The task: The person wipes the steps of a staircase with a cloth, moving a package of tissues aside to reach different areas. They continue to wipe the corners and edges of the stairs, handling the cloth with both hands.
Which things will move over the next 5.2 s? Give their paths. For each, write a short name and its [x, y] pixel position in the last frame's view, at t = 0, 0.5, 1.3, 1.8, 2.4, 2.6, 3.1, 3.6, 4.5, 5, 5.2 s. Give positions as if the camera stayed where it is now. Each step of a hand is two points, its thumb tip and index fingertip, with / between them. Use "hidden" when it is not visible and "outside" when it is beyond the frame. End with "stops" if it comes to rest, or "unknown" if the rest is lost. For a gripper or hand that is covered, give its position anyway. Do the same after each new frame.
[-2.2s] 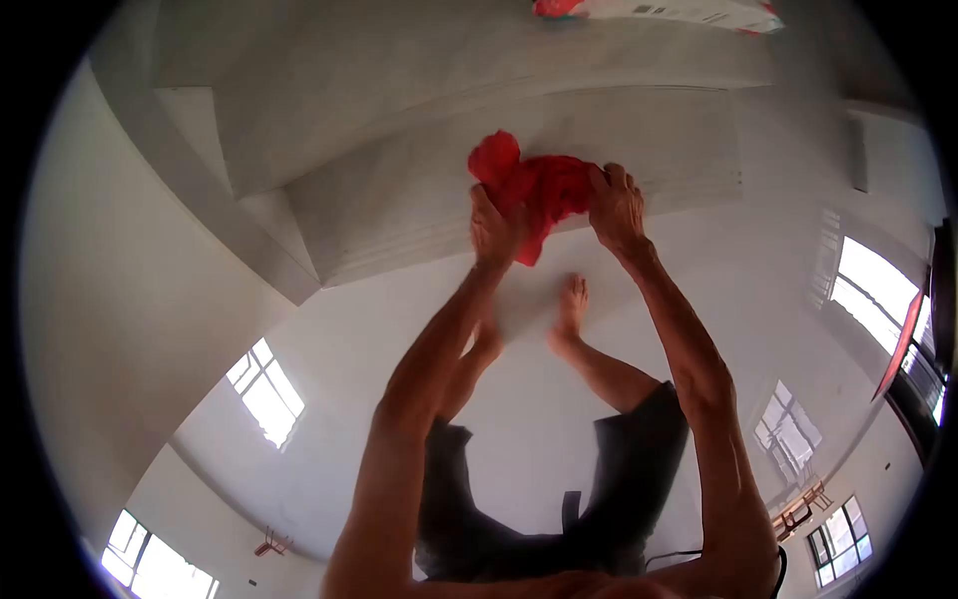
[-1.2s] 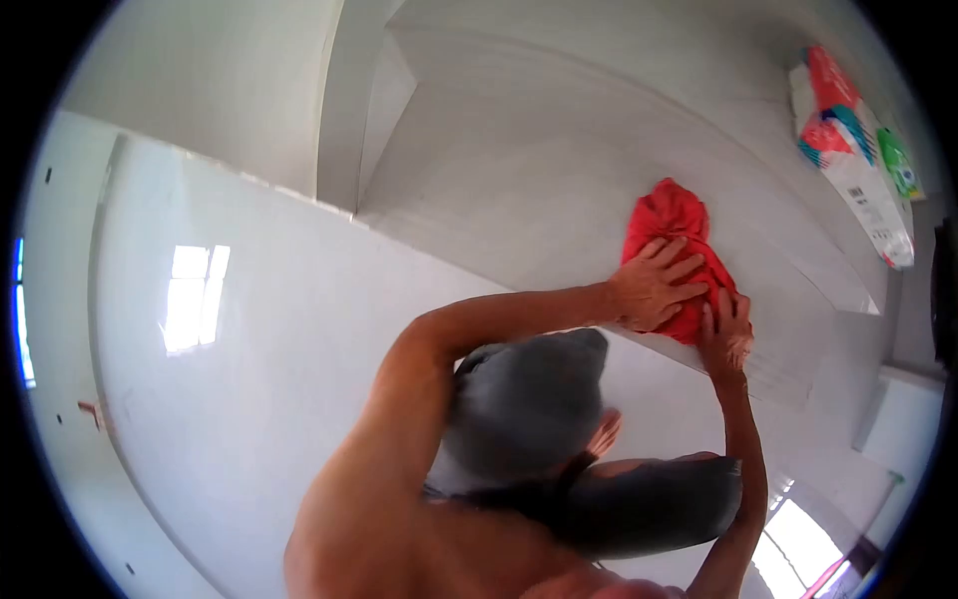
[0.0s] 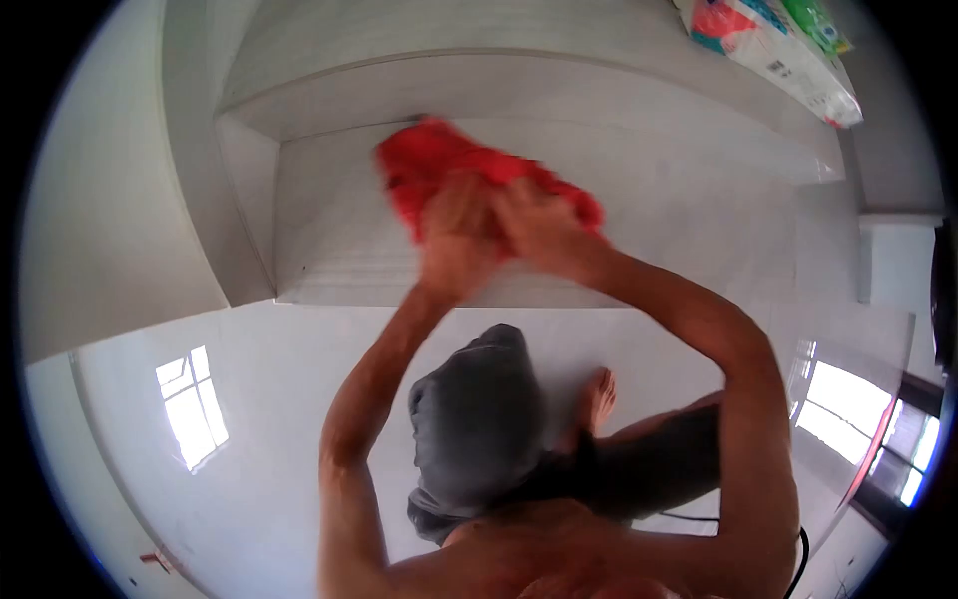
red cloth: [479, 187] [630, 196] [363, 164] [679, 199] [530, 226] [558, 231] [749, 245] [760, 233] [775, 208] [751, 228] [772, 224]
left hand: [482, 232]/[485, 188] [621, 219]/[635, 182] [356, 182]/[346, 146] [668, 224]/[688, 190] [485, 257]/[500, 220] [520, 261]/[541, 219] [736, 269]/[760, 250] [751, 243]/[765, 224] [773, 216]/[783, 196] [737, 238]/[758, 215] [774, 226]/[794, 221]
right hand: [517, 228]/[504, 202] [648, 206]/[643, 174] [377, 173]/[372, 152] [692, 216]/[696, 201] [530, 256]/[534, 235] [549, 254]/[557, 236] [744, 274]/[746, 269] [759, 236]/[760, 229] [785, 203]/[785, 201] [762, 227]/[760, 226] [787, 228]/[777, 228]

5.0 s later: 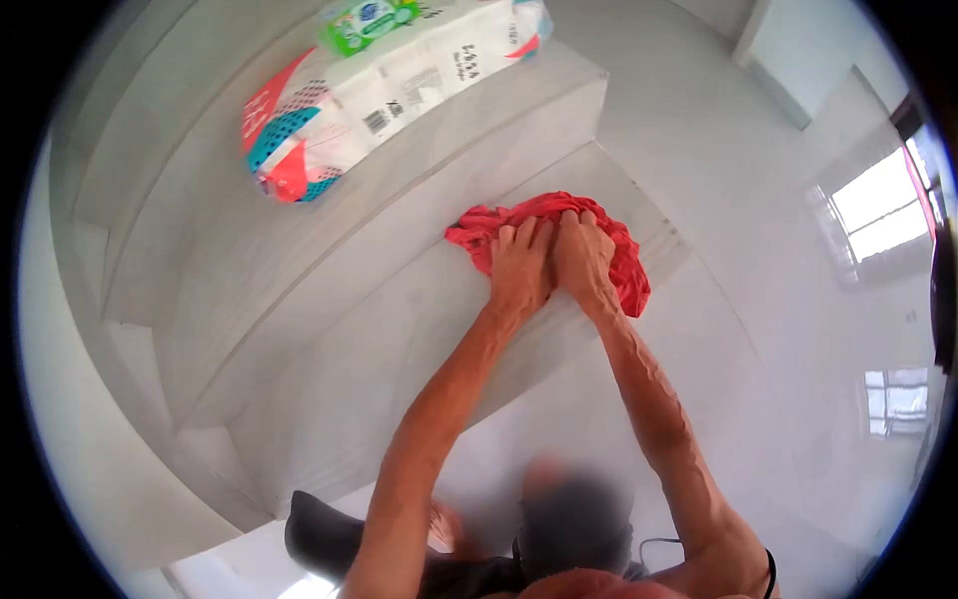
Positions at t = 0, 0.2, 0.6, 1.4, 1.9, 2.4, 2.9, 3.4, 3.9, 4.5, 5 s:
red cloth: [557, 243] [565, 221] [543, 142] [337, 298] [371, 298] [376, 265] [239, 369] [246, 405] [257, 395] [184, 366] [208, 347]
left hand: [550, 266]/[549, 225] [562, 225]/[575, 197] [539, 158]/[561, 132] [317, 337]/[327, 315] [365, 343]/[362, 314] [357, 293]/[363, 269] [240, 398]/[236, 387] [253, 434]/[236, 421] [255, 423]/[245, 410] [198, 387]/[185, 372] [205, 352]/[190, 334]
right hand: [567, 228]/[569, 226] [593, 199]/[587, 210] [573, 131]/[574, 130] [346, 294]/[351, 286] [393, 296]/[391, 279] [389, 248]/[396, 235] [260, 372]/[240, 371] [270, 415]/[244, 410] [278, 404]/[262, 393] [199, 374]/[185, 358] [200, 321]/[210, 316]

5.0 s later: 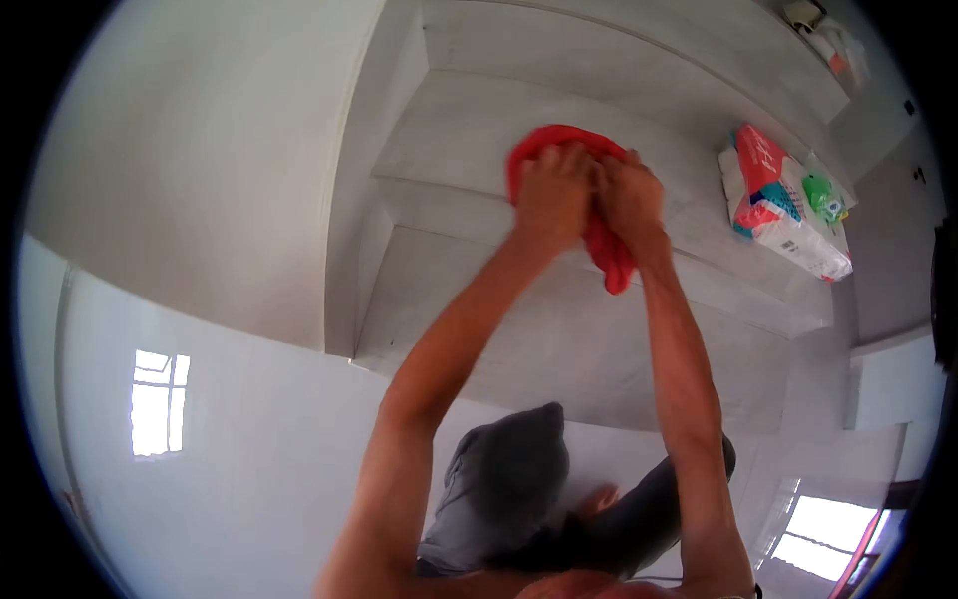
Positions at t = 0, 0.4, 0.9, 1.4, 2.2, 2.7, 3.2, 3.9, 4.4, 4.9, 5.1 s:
red cloth: [576, 187] [464, 170] [636, 207] [450, 163] [553, 198] [457, 186] stops
left hand: [577, 189]/[586, 162] [459, 158]/[464, 134] [644, 207]/[652, 188] [440, 158]/[439, 128] [556, 183]/[565, 164] [448, 162]/[455, 146] [467, 136]/[453, 136] [467, 130]/[453, 129] [463, 135]/[453, 135] [465, 130]/[453, 130] [458, 138]/[452, 145]
right hand: [601, 168]/[606, 175] [474, 166]/[472, 160] [664, 199]/[662, 198] [449, 167]/[450, 160] [576, 184]/[577, 185] [576, 150]/[585, 160] [559, 151]/[568, 149] stops

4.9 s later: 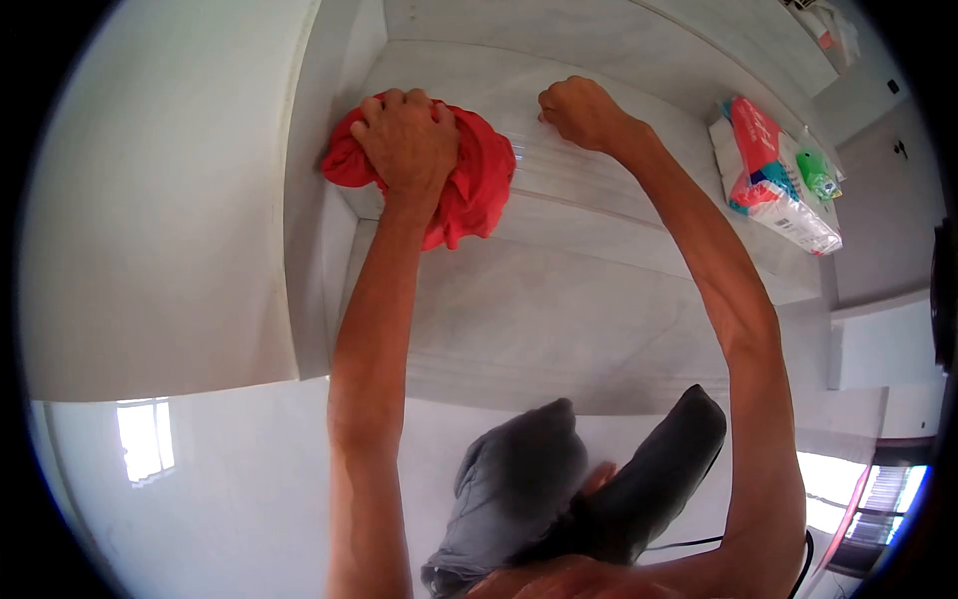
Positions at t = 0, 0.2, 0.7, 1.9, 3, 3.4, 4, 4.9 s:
red cloth: [430, 166] [429, 166] [429, 166] [451, 160] [463, 163] [662, 207] [694, 225] [778, 270]
left hand: [436, 107]/[421, 107] [427, 115]/[420, 125] [440, 123]/[427, 125] [469, 129]/[472, 120] [489, 126]/[484, 119] [684, 187]/[679, 191] [710, 221]/[720, 202] [795, 270]/[799, 264]
right hand: [549, 120]/[561, 120] [546, 125]/[556, 123] [546, 127]/[557, 125] [499, 152]/[496, 141] [508, 156]/[503, 151] [692, 223]/[692, 212] [714, 243]/[720, 231] [802, 275]/[798, 268]

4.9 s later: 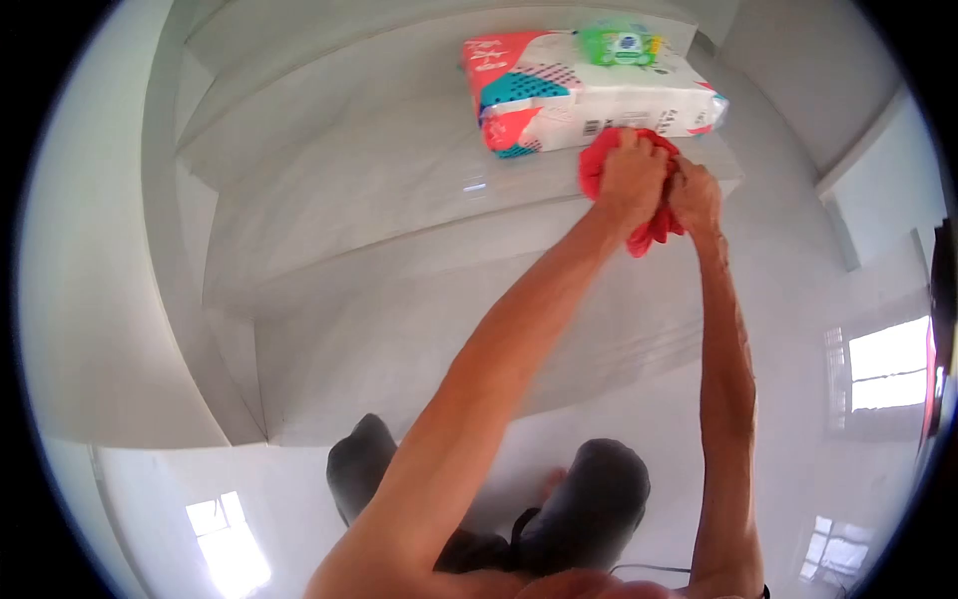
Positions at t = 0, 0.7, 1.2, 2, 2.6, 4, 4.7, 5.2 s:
red cloth: [636, 183] [525, 208] [639, 186] [648, 198] [339, 230] [272, 197] [298, 233] [245, 272]
left hand: [654, 170]/[658, 159] [493, 165]/[501, 149] [651, 175]/[655, 148] [492, 291]/[504, 278] [290, 201]/[298, 181] [255, 204]/[254, 188] [291, 235]/[287, 210] [251, 281]/[239, 262]
right hand: [676, 169]/[670, 164] [505, 212]/[511, 158] [652, 168]/[653, 157] [673, 147]/[664, 144] [312, 257]/[311, 236] [281, 193]/[276, 176] [314, 228]/[300, 206] [245, 270]/[233, 254]

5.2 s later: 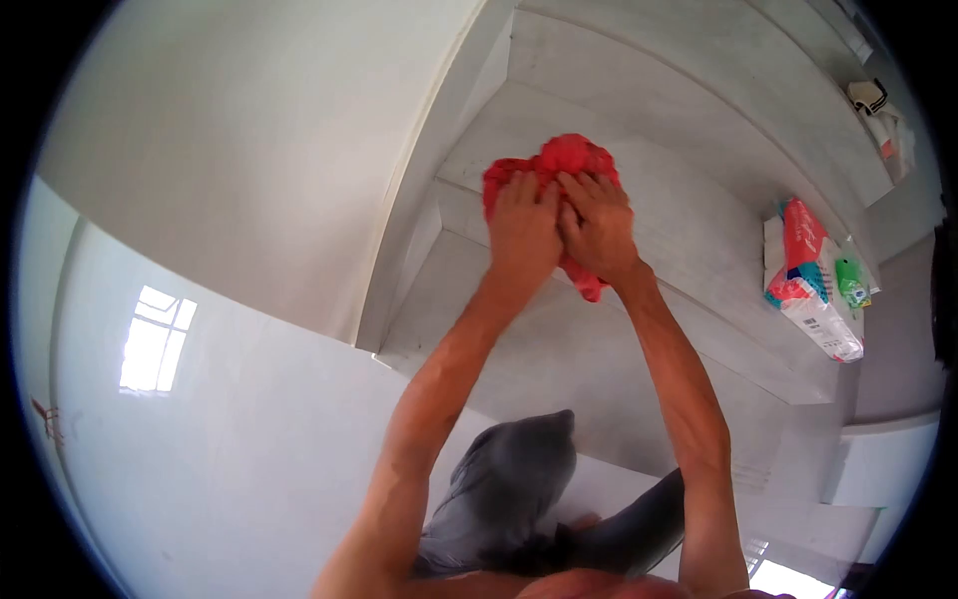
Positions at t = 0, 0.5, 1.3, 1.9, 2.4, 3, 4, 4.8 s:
red cloth: [557, 202] [541, 161] [597, 206] [599, 208] [598, 208] [598, 210] [604, 212] [605, 217]
left hand: [551, 213]/[551, 184] [536, 152]/[535, 133] [449, 184]/[452, 170] [460, 181]/[463, 168] [459, 194]/[465, 175] [449, 176]/[445, 182] [447, 159]/[436, 155] [453, 164]/[433, 170]
right hand: [566, 204]/[563, 176] [551, 147]/[550, 137] [626, 200]/[632, 184] [627, 203]/[632, 186] [625, 202]/[631, 185] [626, 201]/[631, 189] [627, 203]/[633, 204] [632, 203]/[640, 196]

